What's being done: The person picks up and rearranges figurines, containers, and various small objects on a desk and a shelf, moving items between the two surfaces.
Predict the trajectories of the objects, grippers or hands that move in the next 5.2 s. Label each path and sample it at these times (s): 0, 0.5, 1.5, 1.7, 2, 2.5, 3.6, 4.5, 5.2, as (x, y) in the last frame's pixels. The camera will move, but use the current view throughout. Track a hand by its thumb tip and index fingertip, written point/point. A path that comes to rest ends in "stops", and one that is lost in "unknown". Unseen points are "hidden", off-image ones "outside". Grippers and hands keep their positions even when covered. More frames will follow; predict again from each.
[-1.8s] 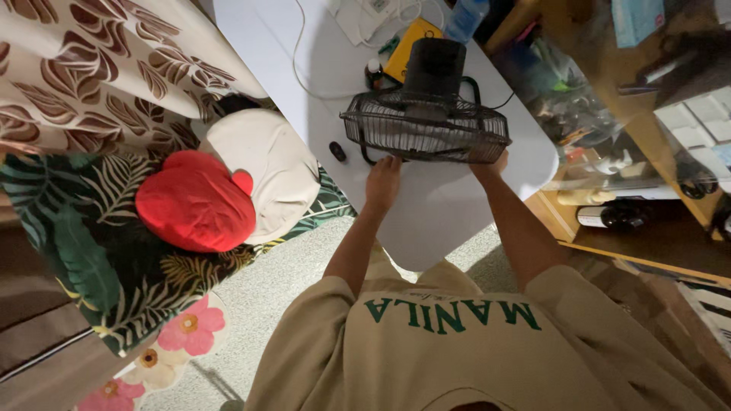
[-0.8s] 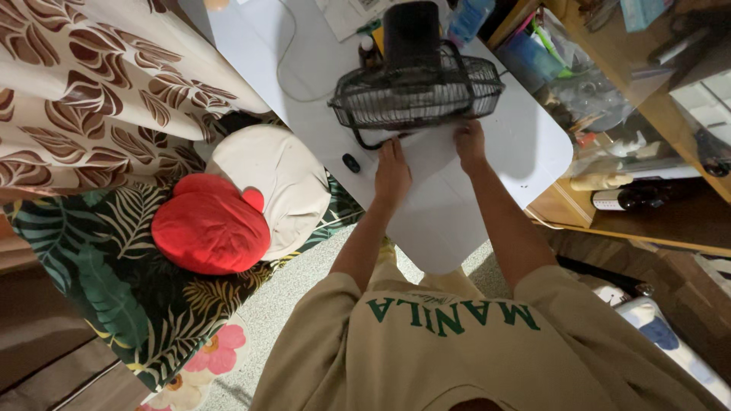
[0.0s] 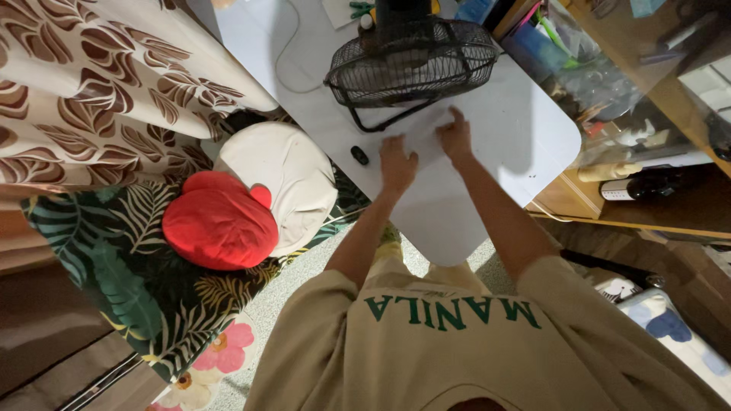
left hand: (414, 153)/(402, 134) (451, 170)/(455, 171) (623, 217)/(626, 215) (617, 218)/(622, 213) (585, 209)/(589, 202) (491, 188)/(497, 182) (469, 190)/(466, 182) (690, 194)/(693, 181) (675, 145)/(683, 164)
right hand: (439, 130)/(450, 107) (477, 171)/(471, 164) (663, 235)/(660, 229) (654, 229)/(650, 225) (622, 216)/(619, 213) (519, 181)/(514, 179) (473, 175)/(470, 171) (695, 202)/outside (699, 182)/outside

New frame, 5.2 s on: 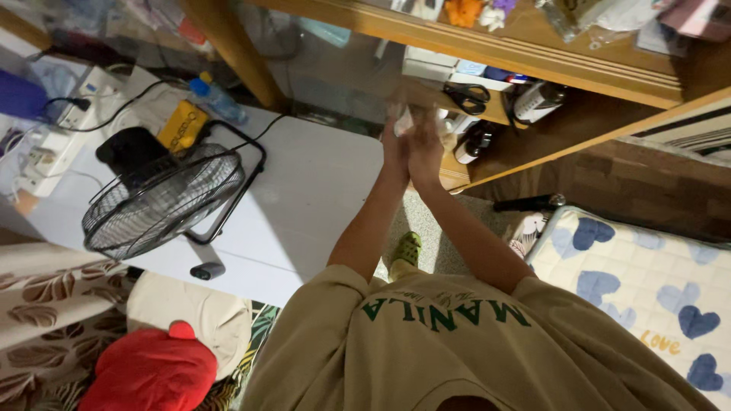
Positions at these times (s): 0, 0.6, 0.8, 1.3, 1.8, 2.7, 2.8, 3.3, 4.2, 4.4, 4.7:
glass perfume bottle: (568, 14) (568, 14) (568, 14) (568, 14) (568, 14) (568, 14) (568, 14) (568, 14) (568, 14) (568, 14) outside
white mug in plastic wrap: (628, 11) (628, 11) (628, 11) (628, 11) (628, 11) (628, 11) (628, 11) (628, 11) (628, 11) (628, 11) outside
left hand: (394, 113)/(423, 118) (379, 116)/(398, 116) (388, 121)/(405, 123) (408, 129)/(421, 115) (422, 153)/(434, 131) (444, 40)/outside (423, 23)/outside (391, 30)/outside (463, 64)/(464, 12) (519, 35)/outside (533, 6)/outside
right hand: (413, 136)/(435, 108) (381, 137)/(411, 109) (394, 134)/(420, 104) (420, 146)/(436, 111) (448, 160)/(460, 131) (442, 74)/(481, 8) (431, 62)/outside (411, 73)/(430, 2) (482, 78)/(512, 27) (546, 24)/outside outside

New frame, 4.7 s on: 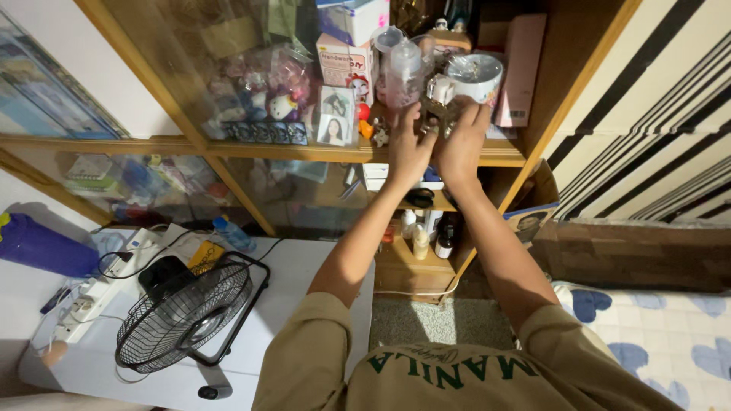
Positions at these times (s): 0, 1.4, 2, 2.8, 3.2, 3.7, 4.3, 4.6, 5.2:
glass perfume bottle: (436, 108) (435, 134) (346, 228) (267, 286) (268, 273) (278, 270) stops
white mug in plastic wrap: (473, 82) (476, 107) (379, 197) (287, 260) (280, 250) (290, 250) stops
tall pink box: (520, 71) (520, 71) (520, 71) (520, 71) (520, 71) (520, 71) (520, 71) (520, 71) (479, 80)
left hand: (434, 130)/(417, 105) (446, 143)/(432, 118) (379, 226)/(352, 197) (299, 280)/(271, 275) (297, 272)/(274, 264) (304, 272)/(276, 278) (405, 188)/(399, 177) (483, 108)/(473, 81) (468, 126)/(450, 101)
right hand: (442, 122)/(462, 96) (449, 123)/(481, 117) (373, 204)/(403, 172) (297, 278)/(296, 239) (292, 266)/(293, 232) (300, 264)/(312, 226) (417, 185)/(428, 176) (485, 130)/(497, 113) (483, 130)/(503, 103)

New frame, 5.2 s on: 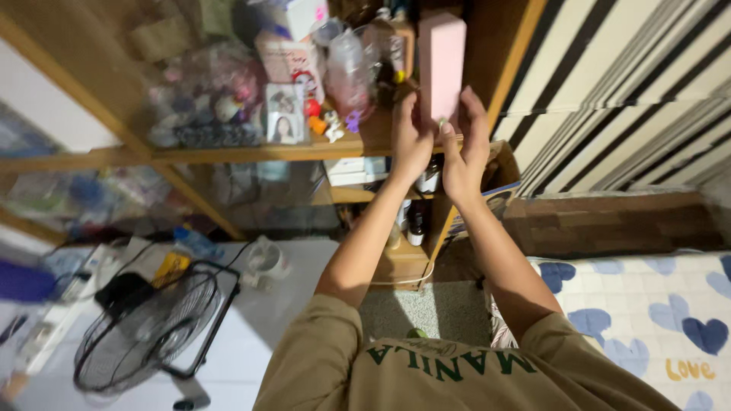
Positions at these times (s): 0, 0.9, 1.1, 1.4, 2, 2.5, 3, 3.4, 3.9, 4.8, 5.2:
tall pink box: (441, 71) (264, 309) (258, 306) (263, 299) stops
pink frosted bottle: (348, 71) (348, 71) (348, 71) (348, 71) (348, 71) (355, 55) (404, 89) (397, 139) (375, 166) (312, 232) (310, 263)
clear plastic cup: (329, 37) (329, 37) (329, 37) (329, 37) (329, 37) (329, 37) (379, 33) (365, 53) stops
left hand: (435, 117)/(415, 93) (288, 310)/(272, 319) (289, 303)/(289, 302) (291, 271)/(284, 269) (390, 136)/(368, 112) (377, 72)/(327, 53) (426, 103)/(374, 43) (419, 139)/(398, 94) (387, 148)/(382, 124) (325, 236)/(293, 219) (317, 277)/(308, 271)
right hand: (448, 122)/(466, 93) (284, 305)/(286, 297) (290, 308)/(288, 298) (292, 273)/(289, 258) (402, 134)/(410, 120) (370, 81)/(381, 53) (379, 122)/(428, 87) (383, 165)/(416, 127) (368, 187)/(392, 144) (313, 245)/(311, 217) (309, 277)/(309, 246)

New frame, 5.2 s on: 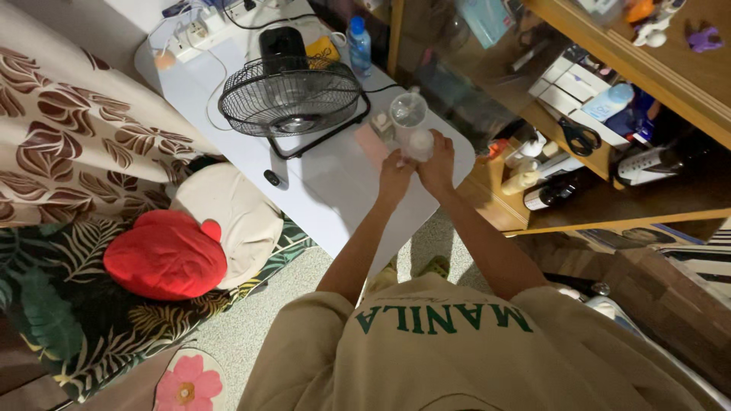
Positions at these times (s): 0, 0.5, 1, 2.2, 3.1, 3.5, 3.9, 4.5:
small orange figurine: (640, 9) (640, 9) (640, 9) hidden hidden (639, 32) (648, 29) (633, 73)
small white figurine: (654, 30) (654, 30) (654, 30) (654, 30) (654, 30) (682, 53) outside (700, 62)
left hand: (412, 162)/(407, 151) (429, 149)/(432, 153) (590, 111)/(606, 78) (664, 33)/outside (630, 29)/(644, 10) (629, 54)/(641, 14) (663, 42)/(667, 18) (702, 3)/outside
right hand: (407, 157)/(429, 130) (427, 150)/(442, 120) (629, 90)/(654, 88) outside (723, 26)/(727, 7) (634, 78)/(658, 40) (681, 52)/(716, 29) (701, 58)/outside

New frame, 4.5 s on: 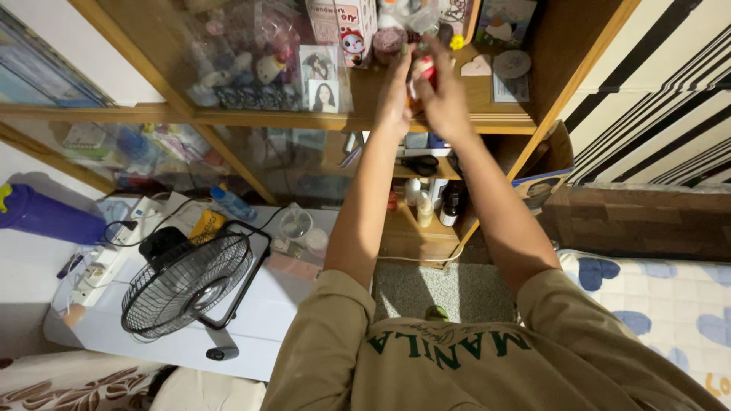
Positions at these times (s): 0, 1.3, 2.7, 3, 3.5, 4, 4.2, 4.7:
clear plastic cup: (423, 16) (413, 40) (351, 221) (361, 227) (356, 234) stops
red and cream figurine: (425, 69) (398, 70) (346, 256) (346, 267) (352, 255) (348, 250) (345, 252) (340, 252)
small orange figurine: (409, 105) (395, 87) (352, 267) (350, 278) (357, 265) hidden hidden hidden
small white figurine: (415, 89) (399, 101) (358, 275) (355, 285) (360, 273) hidden hidden hidden
left hand: (404, 54)/(411, 44) (385, 49)/(392, 53) (334, 247)/(343, 254) (334, 259)/(341, 266) (339, 250)/(346, 250) (335, 249)/(333, 251) (338, 252)/(331, 254) (342, 259)/(330, 256)
right hand: (424, 81)/(431, 42) (421, 67)/(429, 20) (355, 239)/(353, 210) (363, 241)/(367, 214) (360, 245)/(356, 218) (359, 250)/(356, 224) (356, 259)/(352, 243) (358, 266)/(344, 255)

